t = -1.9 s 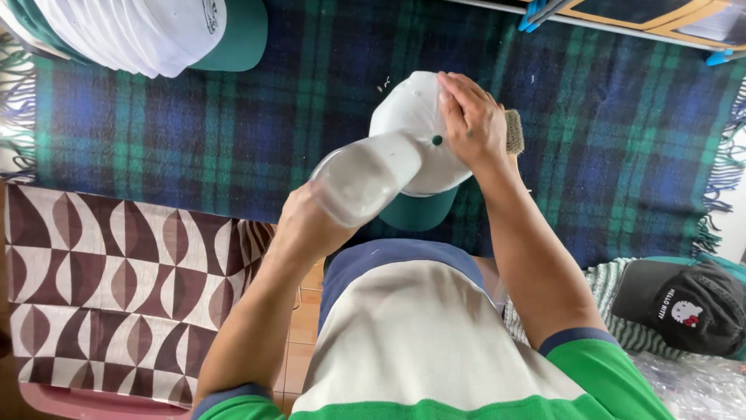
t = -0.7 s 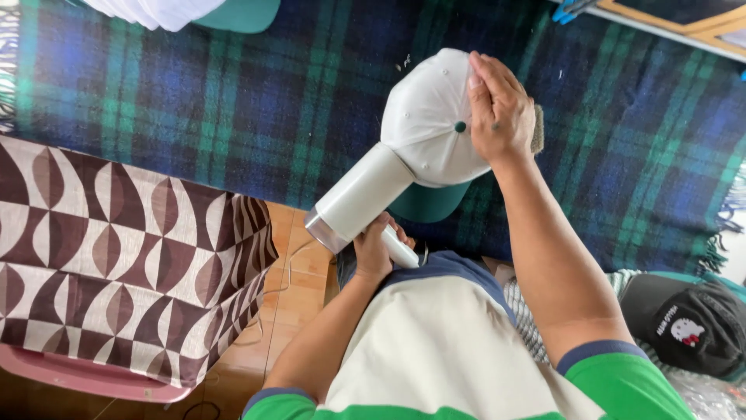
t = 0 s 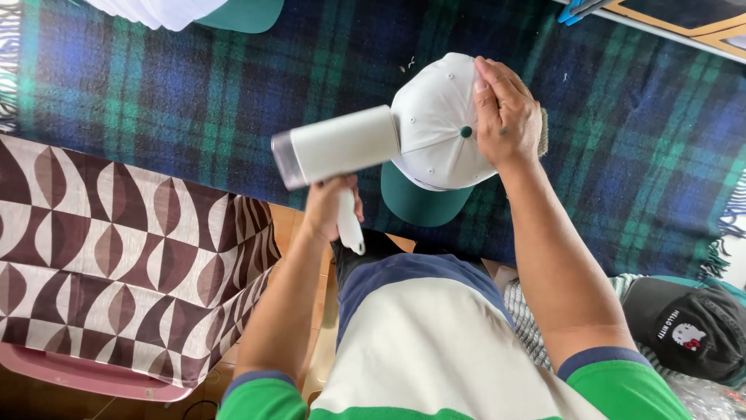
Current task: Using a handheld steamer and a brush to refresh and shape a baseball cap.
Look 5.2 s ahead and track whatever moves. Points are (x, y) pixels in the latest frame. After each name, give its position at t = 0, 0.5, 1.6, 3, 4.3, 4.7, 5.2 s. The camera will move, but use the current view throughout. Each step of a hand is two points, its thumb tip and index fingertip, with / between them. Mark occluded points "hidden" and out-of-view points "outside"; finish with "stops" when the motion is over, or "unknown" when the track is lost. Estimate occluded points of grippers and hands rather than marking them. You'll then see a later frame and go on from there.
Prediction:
white handheld steamer: (338, 148) (369, 177) (528, 186) (486, 244) (396, 234) (528, 238) (509, 230)
left hand: (356, 182)/(352, 183) (390, 202)/(366, 167) (477, 238)/(488, 184) (503, 74)/(490, 72) (501, 70)/(490, 64) (505, 68)/(490, 67) (506, 66)/(490, 69)
right hand: (481, 80)/(478, 58) (480, 82)/(477, 60) (447, 255)/(465, 220) (488, 264)/(503, 240) (430, 261)/(429, 243) (500, 256)/(491, 260) (488, 244)/(475, 247)

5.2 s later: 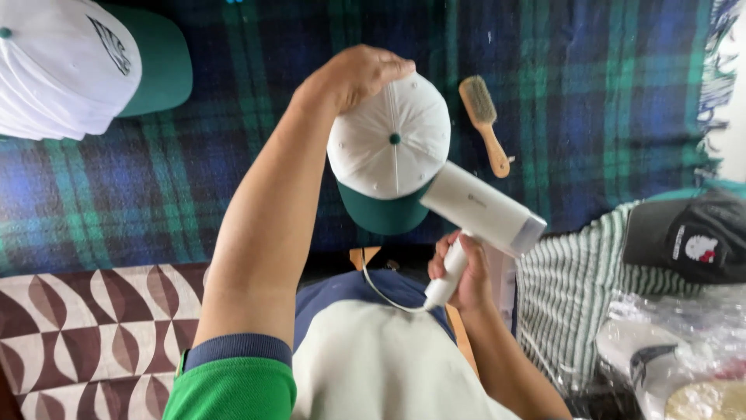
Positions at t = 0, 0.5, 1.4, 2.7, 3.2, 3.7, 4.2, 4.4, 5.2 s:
white handheld steamer: (480, 212) (516, 180) (338, 224) (338, 228) (436, 236) (503, 168) (499, 144) (474, 82) (492, 91)
left hand: (413, 63)/(405, 65) (330, 59)/(333, 50) (340, 201)/(353, 199) (344, 205)/(350, 200) (345, 204)/(351, 205) (363, 99)/(366, 71) (396, 60)/(399, 64) (404, 58)/(404, 61) (382, 67)/(382, 73)
right hand: (465, 233)/(454, 238) (497, 206)/(502, 227) (364, 261)/(379, 231) (359, 259)/(381, 234) (462, 260)/(461, 230) (501, 215)/(517, 183) (504, 186)/(522, 169) (479, 142)/(506, 106) (507, 111)/(501, 120)

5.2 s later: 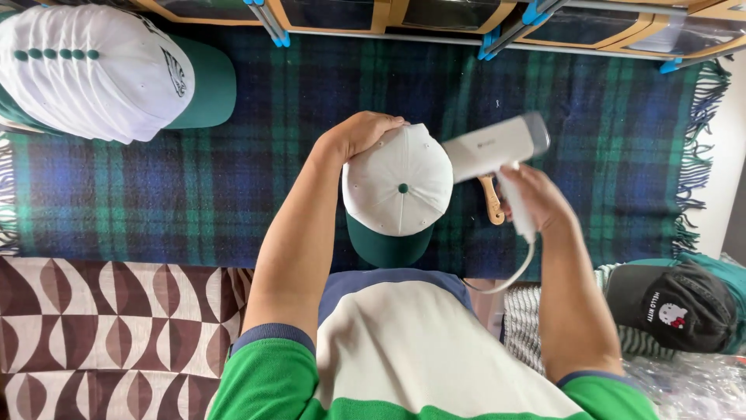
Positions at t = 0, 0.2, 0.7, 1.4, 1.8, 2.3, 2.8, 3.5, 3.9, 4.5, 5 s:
white handheld steamer: (495, 149) (508, 185) (547, 194) (362, 146) (449, 147) (409, 106) (296, 134) (253, 181) stops
wooden bristle brush: (492, 196) (492, 196) (492, 196) (492, 196) (492, 196) (492, 196) (492, 196) (486, 169) (416, 206) (417, 169) (445, 128)
left hand: (402, 118)/(401, 122) (399, 118)/(401, 121) (386, 182)/(392, 170) (348, 191)/(333, 174) (401, 183)/(384, 155) (397, 164)/(363, 136) (295, 162)/(288, 175) (257, 213)/(242, 201) (351, 226)/(338, 212) (340, 176)/(339, 163) (381, 126)/(392, 126)
right hand: (507, 168)/(501, 174) (507, 202)/(499, 201) (515, 220)/(510, 220) (428, 194)/(454, 156) (426, 200)/(455, 159) (423, 194)/(445, 153) (430, 143)/(424, 127) (489, 196)/(501, 189) (457, 218)/(455, 204) (451, 190)/(451, 189) (459, 155)/(455, 141)

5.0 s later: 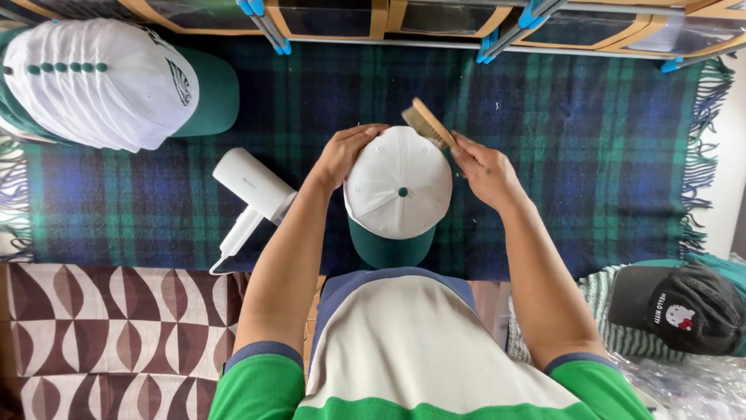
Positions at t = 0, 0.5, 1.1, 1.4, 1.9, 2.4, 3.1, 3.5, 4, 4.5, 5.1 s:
wooden bristle brush: (432, 126) (458, 129) (456, 193) (469, 196) (464, 171) (469, 185) (463, 154) (400, 166) (406, 110) (340, 131) (386, 152)
left hand: (376, 125)/(388, 126) (368, 121)/(377, 118) (372, 140)/(376, 125) (371, 138)/(375, 125) (371, 136)/(377, 124) (372, 137)/(376, 124) (419, 194)/(414, 177) (375, 178)/(368, 153) (392, 117)/(384, 123) (331, 147)/(328, 135) (360, 171)/(351, 148)
right hand: (455, 153)/(452, 138) (472, 156)/(473, 144) (459, 230)/(467, 206) (468, 229)/(475, 208) (466, 203)/(470, 186) (470, 223)/(476, 203) (463, 205)/(473, 191) (439, 191)/(441, 178) (440, 183)/(440, 181) (443, 156)/(441, 145) (448, 148)/(438, 138)

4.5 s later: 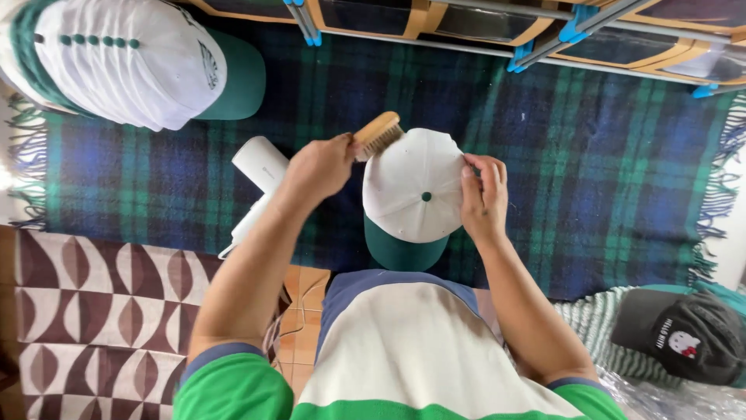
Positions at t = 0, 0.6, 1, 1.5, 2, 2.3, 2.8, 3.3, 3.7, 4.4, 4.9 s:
wooden bristle brush: (374, 135) (420, 162) (364, 138) (351, 202) (431, 201) (354, 212) (422, 189) (331, 158) (426, 209) (408, 217) (467, 243)
left hand: (362, 150)/(358, 137) (390, 177)/(382, 153) (349, 144)/(345, 145) (348, 216)/(348, 211) (403, 225)/(390, 198) (351, 226)/(347, 215) (392, 201)/(384, 178) (340, 190)/(342, 194) (376, 238)/(367, 222) (370, 229)/(374, 223) (370, 228)/(373, 224)
right hand: (472, 170)/(470, 158) (477, 162)/(468, 151) (474, 157)/(466, 147) (467, 146)/(458, 138) (464, 146)/(455, 139) (468, 146)/(458, 140) (467, 149)/(457, 142) (427, 208)/(428, 208) (425, 240)/(438, 216) (407, 256)/(420, 238) (462, 268)/(478, 270)

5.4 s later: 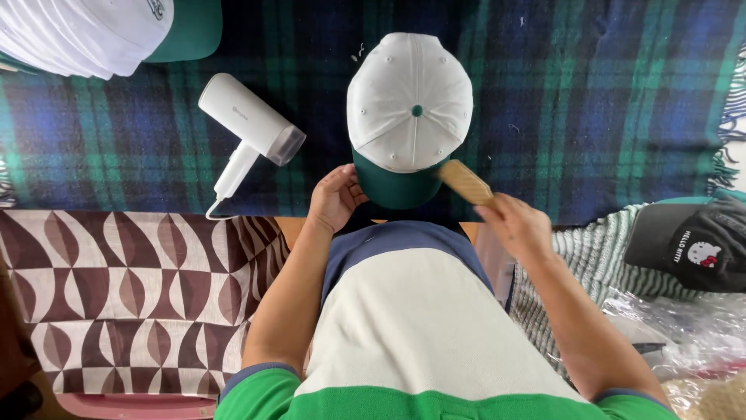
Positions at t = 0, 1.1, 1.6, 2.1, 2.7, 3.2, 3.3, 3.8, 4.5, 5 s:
wooden bristle brush: (469, 186) (474, 177) (484, 173) (493, 111) (514, 94) (506, 113) stops
white baseball cap with green brim: (409, 117) (409, 117) (409, 117) (409, 117) (409, 117) (409, 122) (410, 126) (421, 8) outside (411, 147)
left hand: (347, 166)/(358, 167) (354, 171)/(361, 166) (358, 172)/(363, 169) (356, 172)/(362, 169) (356, 172)/(362, 171) (337, 112)/(338, 100) (343, 104)/(348, 93) outside outside (344, 129)/(349, 133)
right hand: (468, 212)/(482, 209) (479, 204)/(496, 206) (483, 198)/(496, 186) (493, 133)/(484, 164) (511, 131)/(521, 107) (476, 91)/(450, 86) (483, 93)/(449, 92) outside outside (484, 114)/(469, 120)

